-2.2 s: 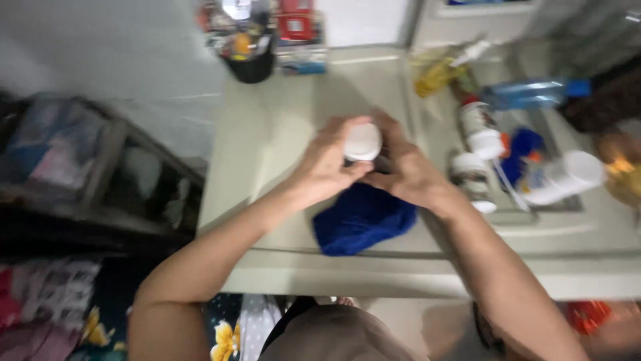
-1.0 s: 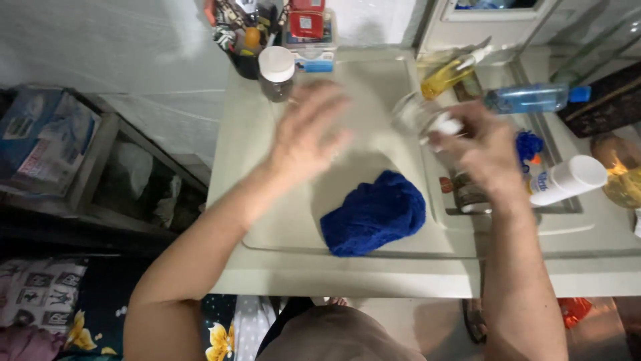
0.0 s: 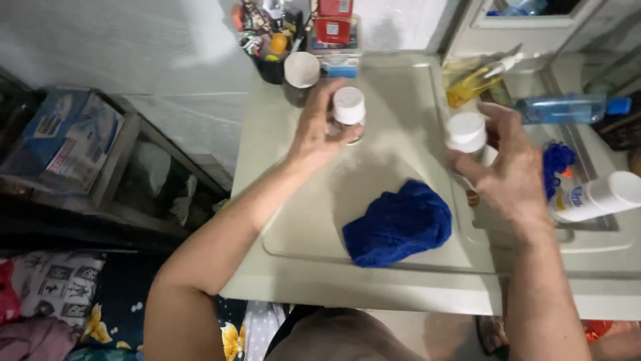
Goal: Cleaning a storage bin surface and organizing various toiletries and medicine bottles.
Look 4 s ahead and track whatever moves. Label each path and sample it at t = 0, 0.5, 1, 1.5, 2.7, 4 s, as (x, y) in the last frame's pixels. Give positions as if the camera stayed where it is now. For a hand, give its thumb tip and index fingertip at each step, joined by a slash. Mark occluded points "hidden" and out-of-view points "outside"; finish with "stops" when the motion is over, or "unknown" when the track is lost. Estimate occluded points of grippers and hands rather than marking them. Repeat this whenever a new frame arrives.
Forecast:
white labeled medicine bottle: (348, 113) (366, 131) (367, 122) (393, 30) (391, 38) (391, 38)
white labeled medicine bottle: (467, 143) (399, 132) (436, 122) (432, 127) (427, 77) outside
left hand: (360, 129)/(343, 81) (377, 153)/(367, 101) (374, 139)/(365, 94) (399, 47)/outside (444, 85)/(437, 42) (547, 119)/(558, 84)
right hand: (447, 163)/(475, 120) (387, 152)/(409, 119) (414, 142)/(444, 116) (418, 147)/(445, 115) (414, 148)/(443, 114) (427, 144)/(433, 118)

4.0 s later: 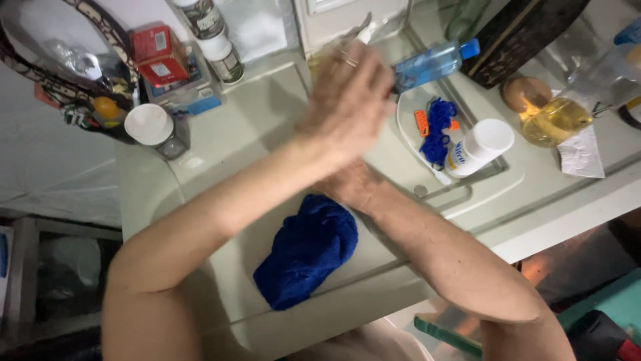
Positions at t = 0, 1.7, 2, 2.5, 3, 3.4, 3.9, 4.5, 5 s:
blue cloth: (306, 251) (308, 228) (311, 230) (306, 229) (304, 225) stops
clear bottle of yellow liquid: (581, 105) hidden (274, 45) (259, 33) stops
yellow pump bottle: (335, 52) (335, 52) (335, 52) (335, 52) (335, 52) (342, 69) (307, 58) (277, 97) (277, 97)
tall glass bottle with green label and red cap: (467, 18) (467, 18) (467, 18) (467, 18) (467, 18) (467, 18) (467, 18) (467, 18) outside
left hand: (388, 102)/(380, 68) (314, 219)/(309, 198) (318, 222)/(312, 199) (314, 220)/(310, 200) (316, 216)/(307, 194) (319, 216)/(310, 194) (320, 214)/(312, 190) (316, 216)/(309, 191) (319, 218)/(310, 196)

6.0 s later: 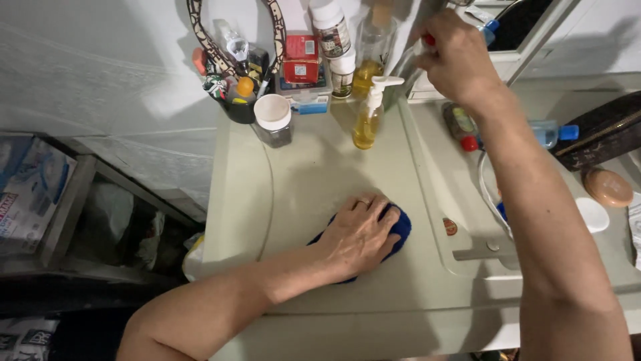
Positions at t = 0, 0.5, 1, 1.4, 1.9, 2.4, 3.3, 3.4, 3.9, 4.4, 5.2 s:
blue cloth: (371, 239) (369, 234) (367, 234) (372, 238) (375, 250) (379, 262) (535, 297) (539, 301) stops
tall glass bottle with green label and red cap: (409, 65) (399, 54) (396, 52) (404, 34) (403, 74) stops
white bottle with blue and yellow label: (583, 217) (583, 217) (583, 217) (583, 217) (583, 217) (569, 233) outside outside stops
small bottle with red cap: (461, 125) (461, 125) (461, 125) (461, 125) (461, 125) (461, 125) (461, 125) (461, 125) (459, 135) (474, 129) (404, 178)
blue ethyl alcohol bottle: (541, 134) (541, 134) (541, 134) (541, 134) (541, 134) (541, 134) (541, 134) (541, 134) (538, 153) (573, 155) (418, 211)
left hand: (395, 239)/(394, 211) (395, 236)/(392, 210) (395, 237)/(391, 213) (397, 240)/(394, 214) (399, 240)/(395, 217) (402, 234)/(400, 216) (521, 248)/(508, 243) (539, 244)/(521, 240) (451, 143)/(462, 129) (464, 140)/(479, 118) (416, 208)/(386, 157)
right hand: (418, 62)/(419, 39) (414, 27)/(425, 5) (407, 17)/outside (401, 25)/(433, 4) (432, 100)/(445, 80) (538, 217)/(576, 187) (630, 162)/outside (592, 154)/(613, 119) (541, 161)/(551, 141) (571, 144)/(582, 140) (505, 287)/(473, 223)

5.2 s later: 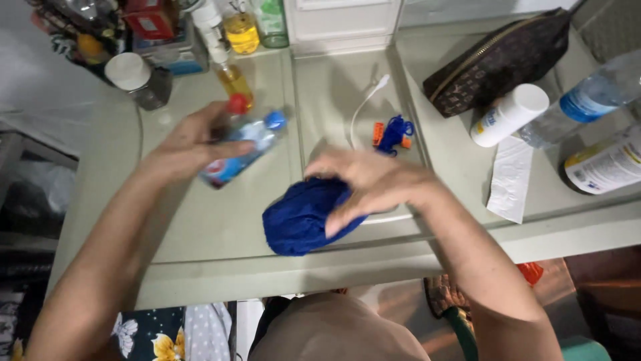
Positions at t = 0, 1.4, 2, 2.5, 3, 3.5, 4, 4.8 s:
blue cloth: (311, 215) (636, 140) outside (578, 157) (525, 170) (479, 180) (484, 188) (484, 188)
white bottle with blue and yellow label: (509, 114) (509, 114) (509, 114) (509, 114) (509, 114) (509, 114) (461, 124) (521, 105)
small bottle with red cap: (224, 120) (188, 132) stops
blue ethyl alcohol bottle: (241, 151) (213, 146) stops
white paper strip: (510, 179) (510, 179) (518, 175) (386, 113) (323, 118) stops
bundle of blue cord: (394, 134) (394, 134) (394, 134) (394, 134) (394, 134) (399, 136) (368, 98) (353, 82)
left hand: (253, 151)/(241, 105) (493, 207)/(497, 199) (494, 180)/(504, 181) (351, 93)/(359, 90) (327, 164)/(327, 150) (384, 156)/(379, 143) (363, 108)/(351, 111) (341, 105)/(341, 89)
right hand: (325, 219)/(312, 164) outside outside unknown

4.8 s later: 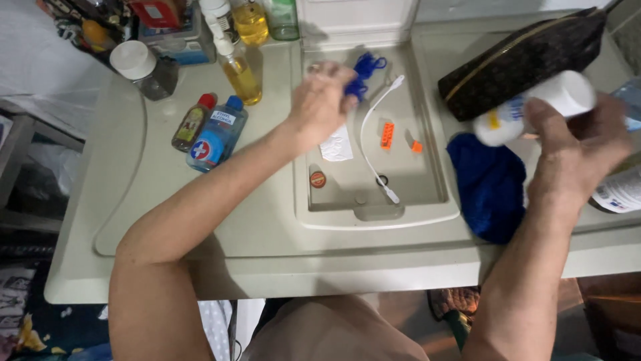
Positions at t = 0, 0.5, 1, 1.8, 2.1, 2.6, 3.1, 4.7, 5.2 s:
blue cloth: (488, 187) (488, 187) (488, 187) (488, 187) (488, 187) (488, 187) (488, 187) (488, 187) (476, 205)
white bottle with blue and yellow label: (533, 108) (592, 144) outside (602, 137) (573, 125) (540, 115) (533, 110) hidden (540, 112)
short white cable: (363, 134) (378, 102) (395, 94) (395, 94) (395, 94) (395, 94) (359, 119) (354, 122) (354, 122)
brown patterned zip pouch: (523, 60) (523, 60) (536, 61) (516, 50) stops
round peach compact: (532, 117) (532, 117) (532, 117) (535, 130) (517, 90) (381, 96) (383, 113) stops
left hand: (350, 100)/(350, 83) (376, 137)/(386, 137) (442, 113)/(452, 88) (527, 146)/(551, 128) (502, 114)/(523, 67) (391, 122)/(383, 77) (356, 148)/(362, 133) (324, 200)/(331, 183) (342, 182)/(342, 180)
right hand: (536, 110)/(564, 93) (612, 129)/(616, 130) outside (596, 138)/outside (562, 137)/(588, 123) (539, 130)/(551, 120) (526, 128)/(559, 102) unknown

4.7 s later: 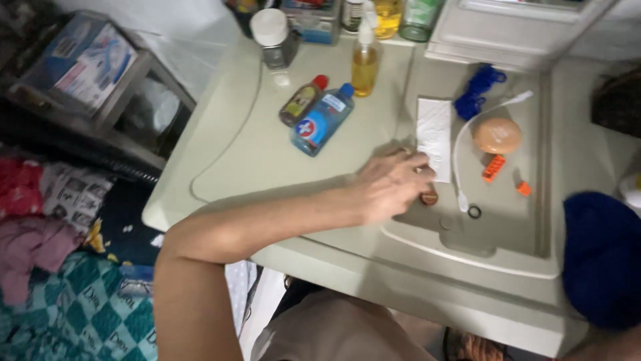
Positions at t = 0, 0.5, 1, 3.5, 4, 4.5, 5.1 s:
blue cloth: (604, 259) (582, 254) (569, 235) (569, 235) (569, 235) (621, 223) (629, 242)
hinged lid with mirror: (511, 26) (511, 26) (511, 26) hidden hidden (536, 48) (477, 137)
left hand: (413, 198)/(426, 183) (445, 185)/(445, 183) (523, 198)/(529, 189) unknown

